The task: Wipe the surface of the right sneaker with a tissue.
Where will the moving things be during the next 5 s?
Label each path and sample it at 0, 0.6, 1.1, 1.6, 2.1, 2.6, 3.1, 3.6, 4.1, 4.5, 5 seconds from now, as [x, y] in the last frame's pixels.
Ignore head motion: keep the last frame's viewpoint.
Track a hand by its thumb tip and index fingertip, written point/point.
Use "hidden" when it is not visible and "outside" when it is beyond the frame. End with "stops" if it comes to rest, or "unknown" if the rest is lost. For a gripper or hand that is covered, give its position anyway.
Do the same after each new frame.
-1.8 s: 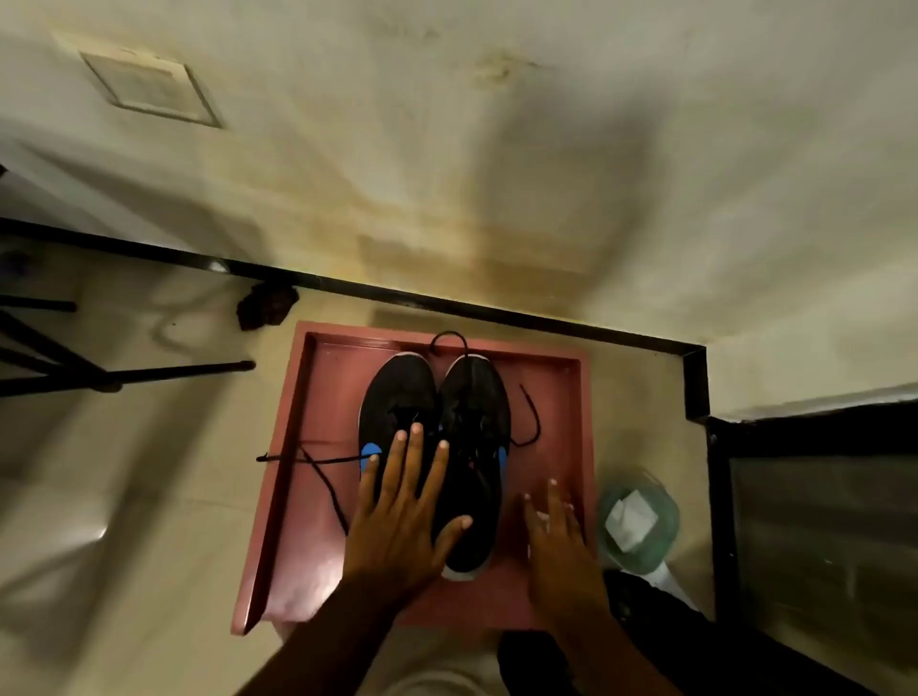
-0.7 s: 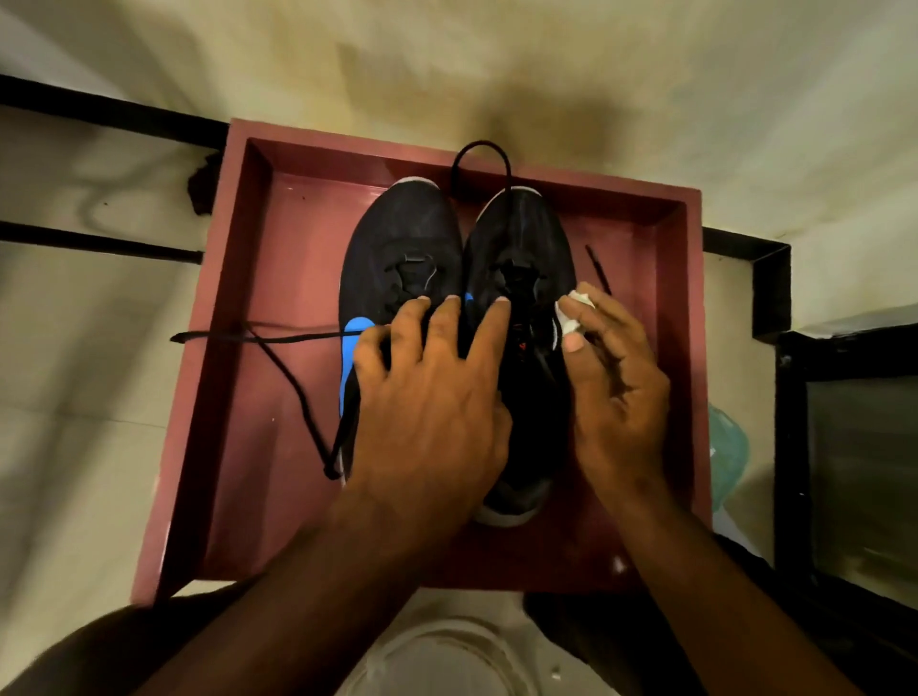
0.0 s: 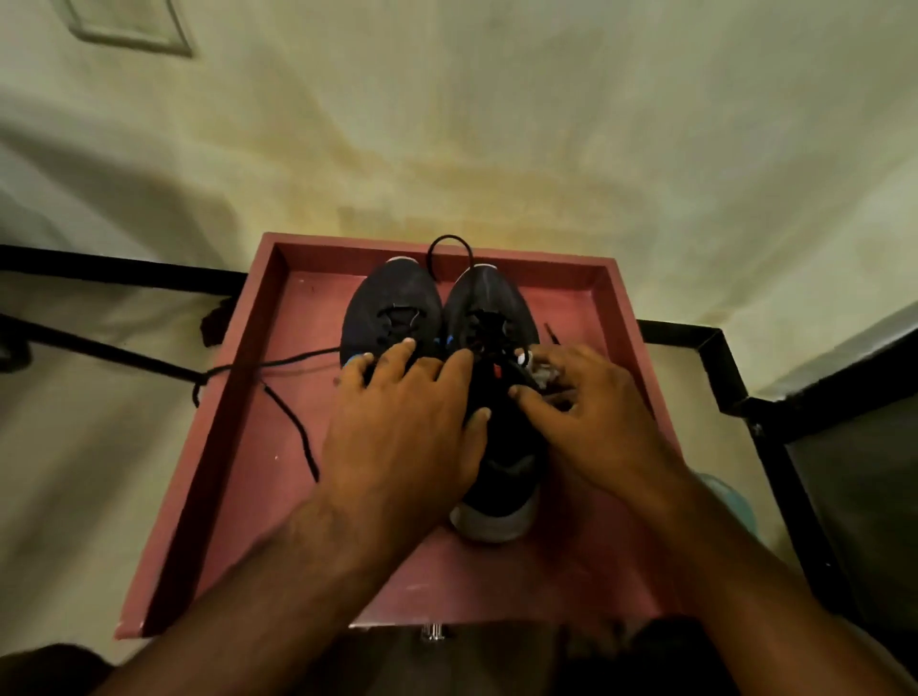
black sneaker with blue swoosh: [496, 399] [511, 457] [498, 481] [440, 515] [431, 510] [397, 506] [398, 503] [401, 502] [397, 509] [394, 499] [403, 499]
black sneaker with blue swoosh: [387, 366] [394, 383] [384, 392] [372, 398] [368, 397] [366, 407] stops
crumpled white tissue: [539, 369] [567, 429] [535, 365] [510, 475] [520, 459] [522, 482] [520, 483] [585, 431] [572, 448] [582, 447] [567, 420]
left hand: [486, 405]/[465, 359] [502, 451]/[465, 432] [480, 491]/[503, 434] [427, 470]/[448, 464] [423, 471]/[458, 414] [499, 558]/[446, 455] [468, 523]/[460, 477] [506, 550]/[471, 441] [525, 499]/[471, 444] [506, 467]/[450, 472] [533, 500]/[472, 491]
right hand: [514, 388]/[517, 348] [545, 448]/[550, 442] [554, 359]/[541, 342] [521, 467]/[512, 460] [536, 462]/[526, 452] [523, 497]/[517, 472] [540, 487]/[525, 487] [579, 437]/[586, 413] [570, 456]/[572, 442] [575, 452]/[580, 442] [575, 437]/[567, 425]

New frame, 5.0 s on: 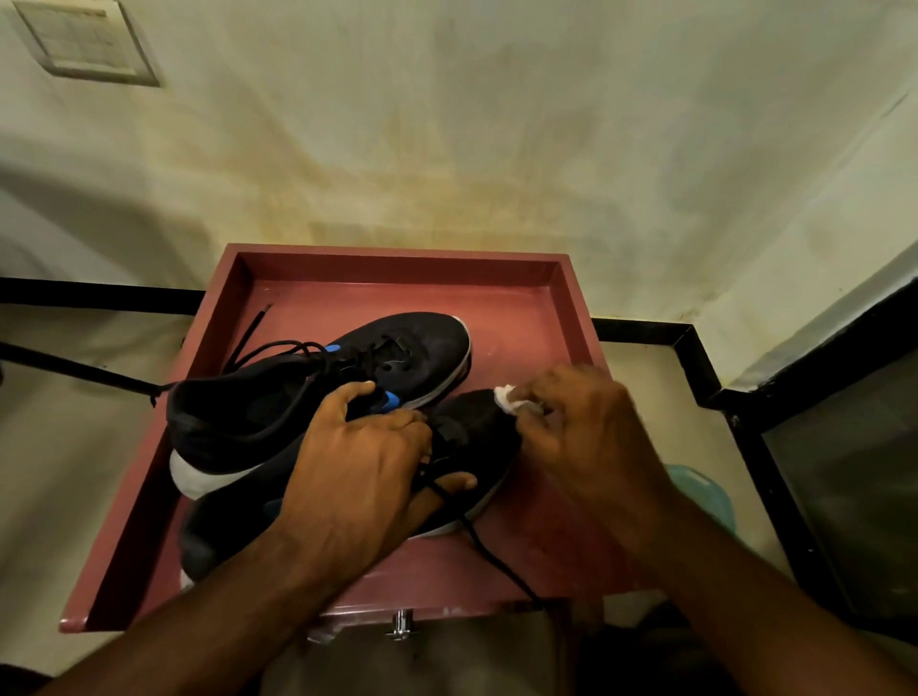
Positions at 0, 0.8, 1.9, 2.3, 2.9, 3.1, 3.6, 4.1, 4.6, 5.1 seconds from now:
black sneaker with blue swoosh: [356, 485] [369, 482] [362, 485] [362, 479] [366, 484] [358, 482] [359, 483] [371, 487] [398, 505] [414, 500]
crumpled white tissue: [514, 400] [503, 427] [511, 405] [510, 384] [510, 412] [490, 428] [505, 398] [522, 401] [527, 395] [537, 410]
left hand: [475, 474]/[416, 469] [483, 462]/[432, 461] [469, 456]/[432, 458] [471, 459]/[435, 453] [474, 461]/[435, 458] [469, 456]/[435, 454] [468, 463]/[433, 458] [476, 494]/[444, 460] [432, 481]/[381, 433] [464, 510]/[417, 400]
right hand: [522, 416]/[513, 405] [509, 436]/[495, 424] [519, 410]/[509, 391] [513, 396]/[506, 370] [506, 410]/[511, 395] [486, 434]/[486, 416] [500, 399]/[504, 381] [517, 393]/[541, 373] [524, 384]/[543, 367] [527, 411]/[539, 395]

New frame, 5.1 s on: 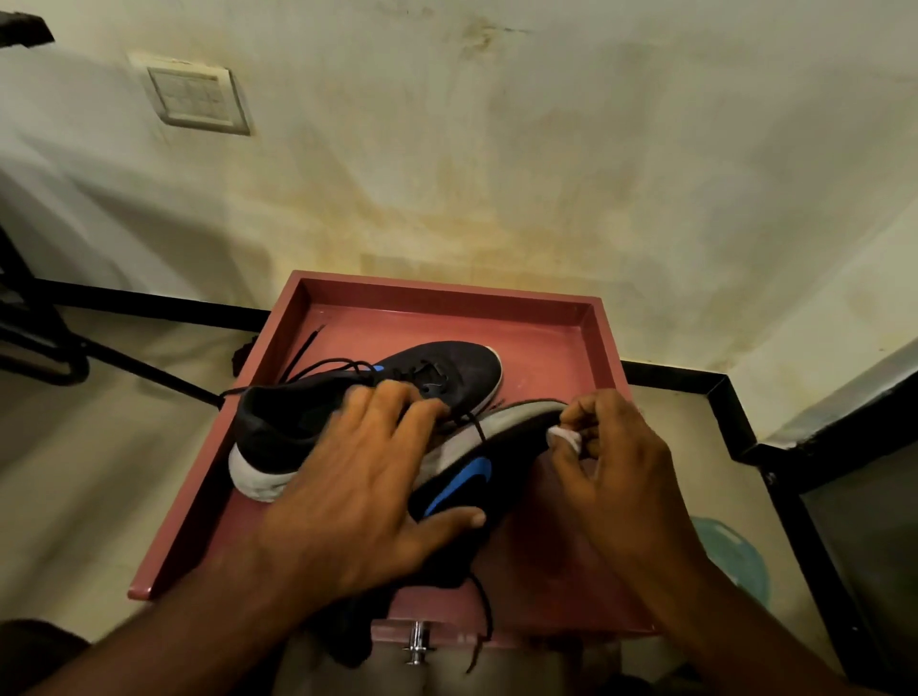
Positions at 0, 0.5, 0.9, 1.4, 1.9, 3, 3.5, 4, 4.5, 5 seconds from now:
black sneaker with blue swoosh: [445, 509] [414, 545] [418, 546] [439, 545] [434, 546] [469, 544] [474, 495] [469, 508] [468, 491] [466, 495]
crumpled white tissue: [564, 439] [497, 463] [498, 443] [504, 427] [508, 433] [562, 484] [567, 462] [542, 460] [484, 480] [499, 454]
left hand: [491, 522]/[453, 419] [443, 486]/[401, 502] [449, 487]/[424, 510] [456, 487]/[430, 511] [453, 490]/[439, 515] [505, 480]/[435, 523] [456, 489]/[431, 487] [479, 585]/[441, 489] [456, 591]/[441, 453] [457, 569]/[438, 453]
right hand: [554, 439]/[566, 424] [503, 463]/[509, 453] [509, 449]/[511, 440] [507, 427]/[518, 424] [508, 441]/[504, 430] [551, 466]/[552, 473] [564, 451]/[560, 447] [541, 468]/[544, 456] [485, 482]/[470, 465] [507, 458]/[508, 434]

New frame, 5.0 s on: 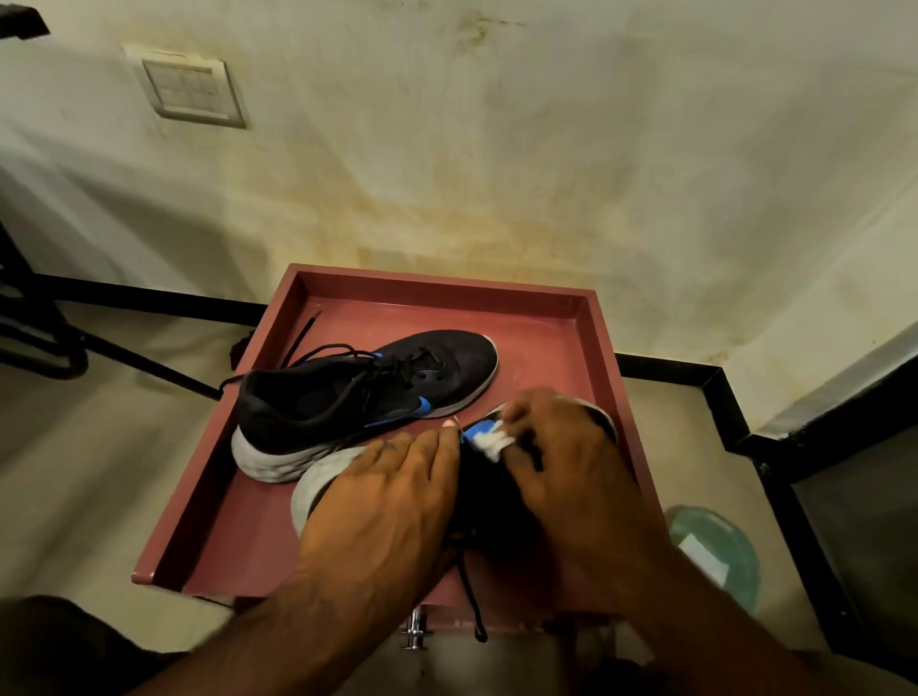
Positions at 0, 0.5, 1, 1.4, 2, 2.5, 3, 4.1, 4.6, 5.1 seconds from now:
black sneaker with blue swoosh: [462, 481] [460, 477] [461, 476] [461, 481] [457, 468] [446, 467] [416, 476] [414, 495] [414, 499] [421, 502]
crumpled white tissue: [493, 441] [558, 414] [487, 446] [474, 453] [517, 429] [569, 413] [529, 415] [535, 435] [534, 449] [487, 494]
left hand: [453, 551]/[434, 440] [470, 526]/[441, 417] [471, 528]/[450, 406] [473, 516]/[459, 399] [468, 524]/[446, 413] [478, 490]/[458, 417] [446, 448]/[428, 437] [437, 428]/[428, 445] [443, 436]/[425, 449] [444, 442]/[424, 450]
right hand: [501, 444]/[501, 421] [556, 422]/[574, 393] [488, 447]/[511, 421] [473, 453]/[498, 431] [525, 437]/[515, 423] [582, 419]/[574, 405] [534, 417]/[530, 412] [528, 454]/[522, 443] [525, 457]/[524, 444] [485, 507]/[486, 497]

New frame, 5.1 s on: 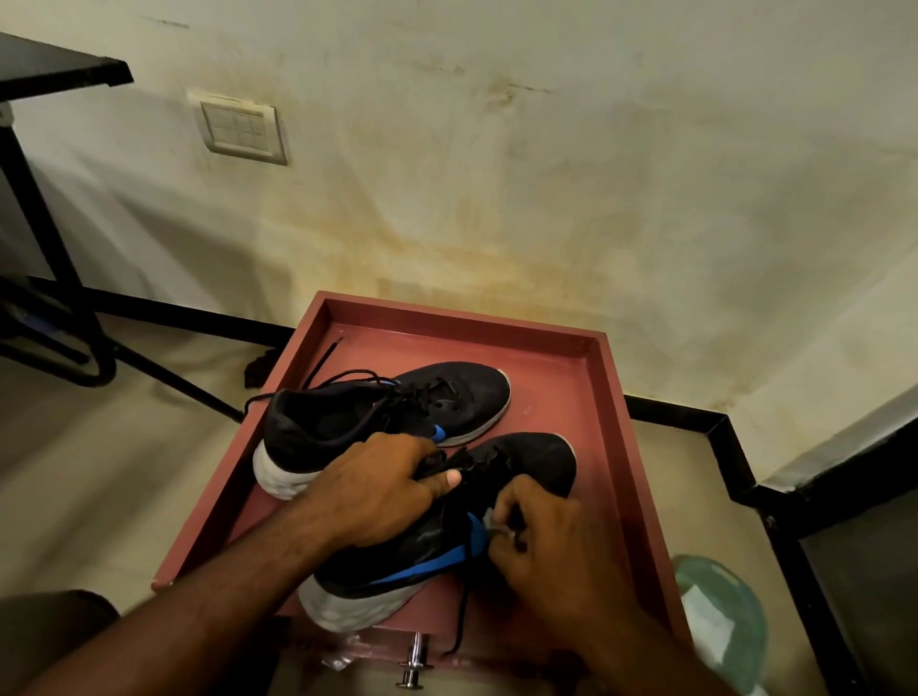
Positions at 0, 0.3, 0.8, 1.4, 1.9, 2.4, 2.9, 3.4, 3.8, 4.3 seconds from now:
black sneaker with blue swoosh: [433, 528] [431, 525] [434, 527] [431, 525] [448, 521] [450, 511] [452, 508] [448, 518] [447, 513] [453, 509]
crumpled white tissue: [498, 524] [542, 492] [511, 534] [560, 483] [530, 446] [487, 465] [427, 525] [487, 479] [492, 464] [447, 496]
left hand: [459, 470]/[438, 477] [461, 469]/[439, 469] [462, 473]/[443, 469] [441, 482]/[439, 442] [453, 491]/[440, 463] [439, 461]/[438, 465] [426, 455]/[428, 471] [425, 458]/[428, 472] [415, 447]/[420, 468] [414, 449]/[419, 469]
right hand: [495, 537]/[497, 527] [538, 505]/[538, 491] [494, 530]/[494, 526] [567, 465]/[568, 452] [540, 454]/[535, 439] [494, 473]/[485, 462] [443, 543]/[434, 542] [489, 487]/[478, 465] [509, 465]/[496, 453] [457, 511]/[449, 501]

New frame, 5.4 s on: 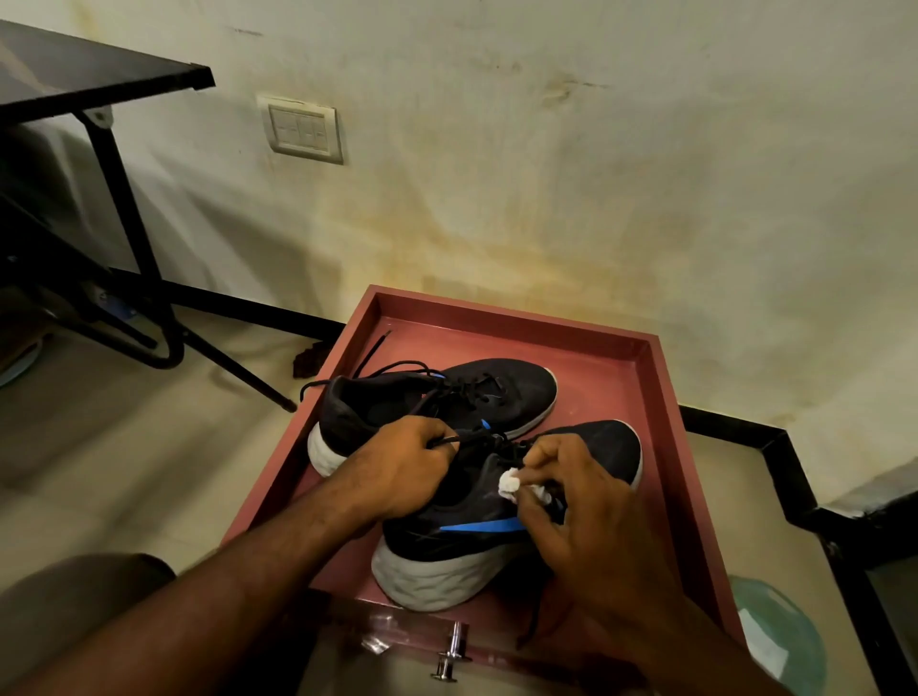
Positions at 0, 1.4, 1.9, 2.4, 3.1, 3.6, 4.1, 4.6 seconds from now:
black sneaker with blue swoosh: [495, 509] [495, 502] [502, 513] [512, 468] [520, 464] [523, 451] [505, 463] [491, 479]
crumpled white tissue: [515, 487] [511, 468] [563, 445] [501, 486] [497, 495] [482, 482] [504, 463] [559, 458]
left hand: [454, 438]/[465, 459] [467, 423]/[452, 410] [475, 553]/[466, 522] [491, 396]/[470, 448] [483, 388]/[469, 445] [479, 380]/[476, 441] [449, 412]/[472, 420] [433, 377]/[441, 445]
right hand: [519, 491]/[526, 474] [521, 476]/[516, 473] [562, 447]/[557, 433] [523, 495]/[513, 478] [512, 502]/[502, 487] [494, 489]/[487, 479] [518, 473]/[507, 467] [554, 460]/[546, 448]

